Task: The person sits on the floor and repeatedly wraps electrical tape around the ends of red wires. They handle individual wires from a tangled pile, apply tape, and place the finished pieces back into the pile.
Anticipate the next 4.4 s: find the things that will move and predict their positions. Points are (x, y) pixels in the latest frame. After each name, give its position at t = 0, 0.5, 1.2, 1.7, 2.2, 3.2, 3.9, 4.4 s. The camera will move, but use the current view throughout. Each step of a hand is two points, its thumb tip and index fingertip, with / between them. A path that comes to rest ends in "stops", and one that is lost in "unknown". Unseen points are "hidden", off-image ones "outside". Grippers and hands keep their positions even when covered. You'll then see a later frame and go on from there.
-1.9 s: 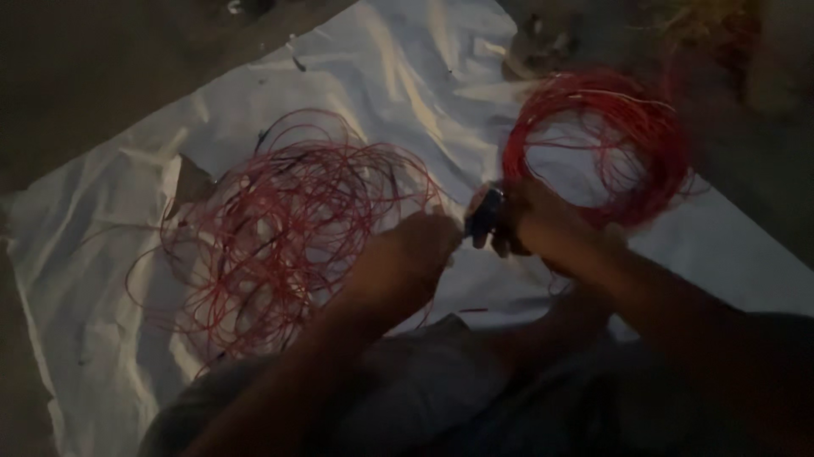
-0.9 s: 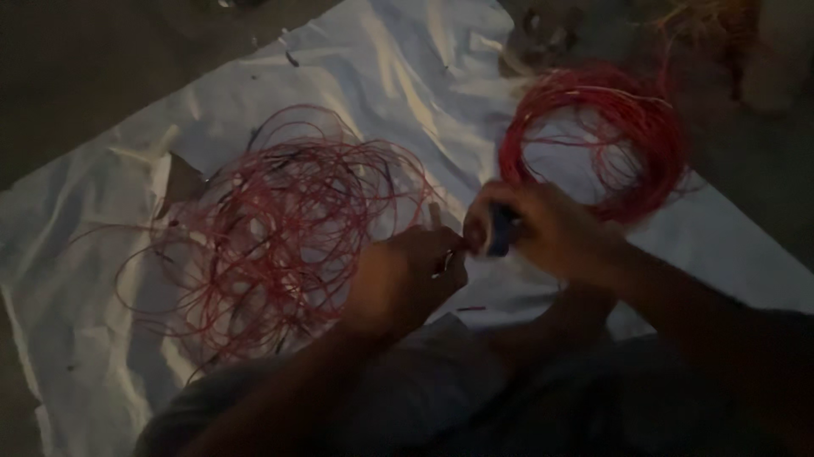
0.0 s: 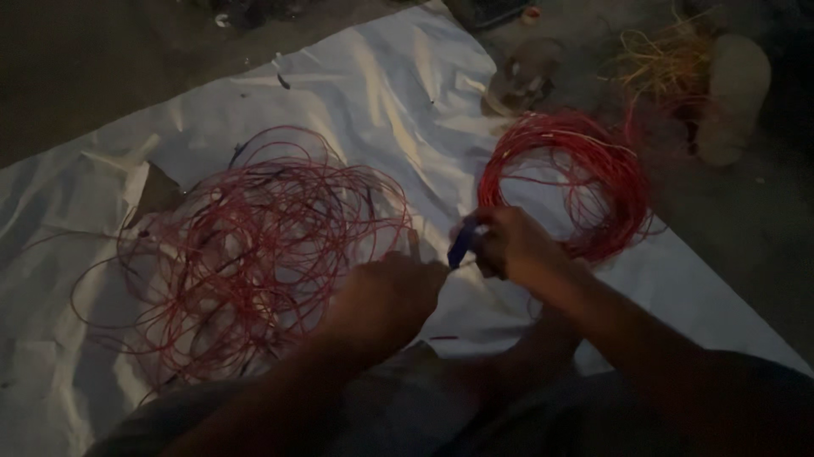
blue electrical tape roll: (464, 242) (441, 285) (435, 275) (447, 273) (453, 256) (477, 291) (415, 246) (436, 294)
single red wire: (452, 269) (422, 259) (423, 246) (441, 248) (443, 272) (454, 259) (441, 268) (454, 280)
left hand: (426, 293)/(424, 287) (421, 270)/(422, 261) (414, 264)/(423, 253) (426, 260)/(429, 247) (422, 289)/(421, 281) (427, 279)/(435, 263) (421, 248)/(424, 256) (429, 292)/(435, 273)
right hand: (455, 244)/(452, 240) (464, 287)/(439, 257) (453, 278)/(438, 251) (463, 251)/(443, 224) (462, 257)/(456, 254) (489, 274)/(486, 279) (449, 275)/(455, 271) (463, 295)/(458, 295)

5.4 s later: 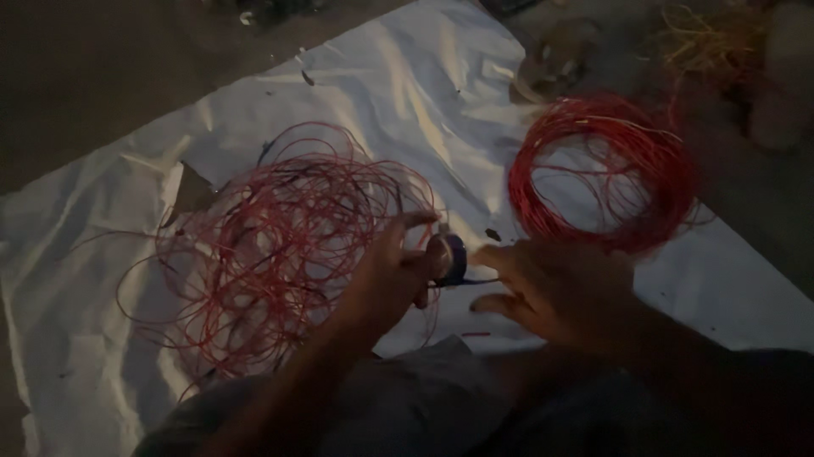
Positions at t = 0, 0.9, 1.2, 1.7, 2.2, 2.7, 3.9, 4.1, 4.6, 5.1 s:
blue electrical tape roll: (446, 259) (452, 254) (477, 279) (436, 240) (478, 293) (451, 272) (463, 283) (447, 250) (466, 283) (504, 251)
single red wire: (474, 282) (468, 271) (471, 251) (463, 266) (477, 268) (469, 262) (471, 263) (465, 276) (472, 260) (482, 276)
left hand: (440, 251)/(436, 225) (427, 248)/(424, 201) (456, 288)/(460, 258) (423, 239)/(416, 210) (469, 303)/(480, 254) (435, 252)/(434, 218) (453, 281)/(468, 260) (441, 253)/(444, 264) (455, 270)/(461, 254) (473, 287)/(469, 274)
right hand: (483, 309)/(480, 257) (487, 271)/(468, 251) (501, 276)/(484, 252) (478, 285)/(471, 247) (496, 271)/(489, 257) (495, 288)/(476, 266) (486, 284)/(490, 278) (476, 298)/(475, 290) (494, 270)/(483, 253) (503, 246)/(486, 240)

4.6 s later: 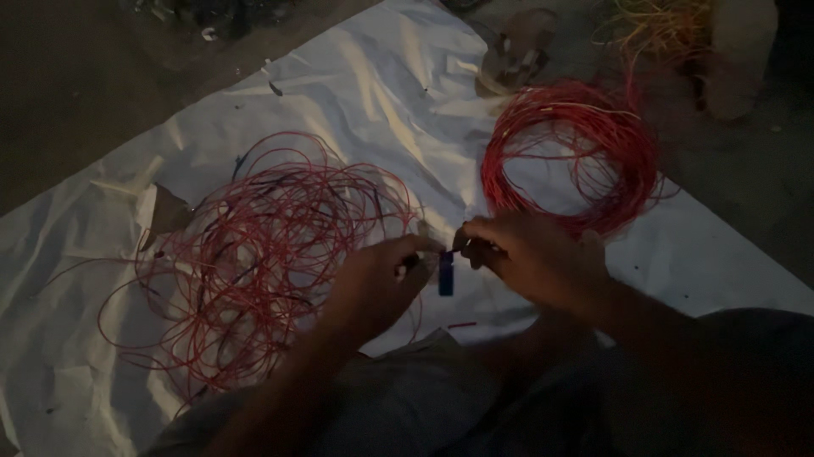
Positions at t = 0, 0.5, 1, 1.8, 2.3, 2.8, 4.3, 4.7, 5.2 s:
blue electrical tape roll: (445, 274) (480, 240) (466, 287) (452, 269) (454, 255) hidden (468, 281) stops
single red wire: (448, 251) (458, 266) (442, 267) (435, 257) (423, 244) (407, 217) (446, 251) (443, 246) (467, 193)
left hand: (432, 263)/(437, 247) (449, 277)/(445, 265) (436, 275)/(435, 271) (426, 267)/(415, 258) (415, 255)/(415, 268) (406, 229)/(407, 233) (432, 237)/(437, 259) (428, 258)/(432, 245) (422, 253)/(419, 246)
right hand: (470, 259)/(459, 244) (477, 235)/(462, 231) (477, 284)/(454, 259) (437, 281)/(435, 277) (454, 280)/(450, 264) (477, 327)/(472, 296) (458, 244)/(463, 253) (478, 268)/(475, 265) (525, 213)/(524, 212)

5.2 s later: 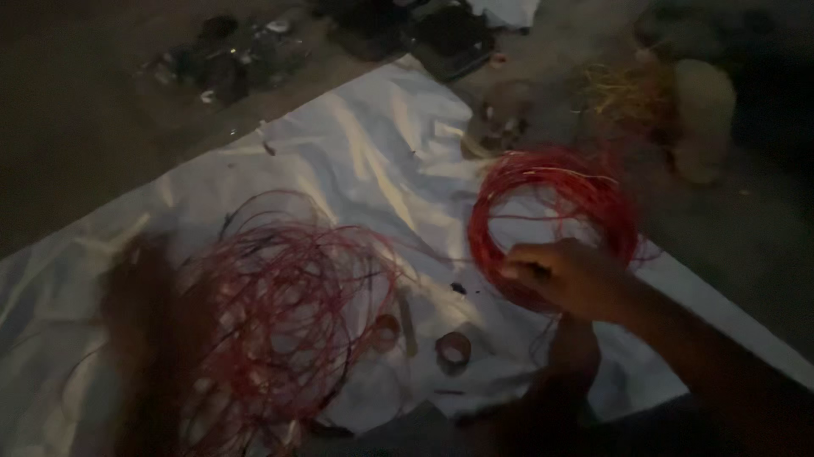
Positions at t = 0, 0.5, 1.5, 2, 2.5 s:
single red wire: (452, 261) (474, 287) (434, 209) (429, 210) (455, 326)
left hand: (406, 326)/(403, 317) (229, 245)/(255, 247) (274, 264)/(254, 243) (274, 308)/(267, 301) (435, 337)/(441, 322)
right hand: (510, 282)/(509, 279) (531, 283)/(529, 285) (518, 260)/(513, 255) (542, 234)/(540, 237) (474, 334)/(476, 314)

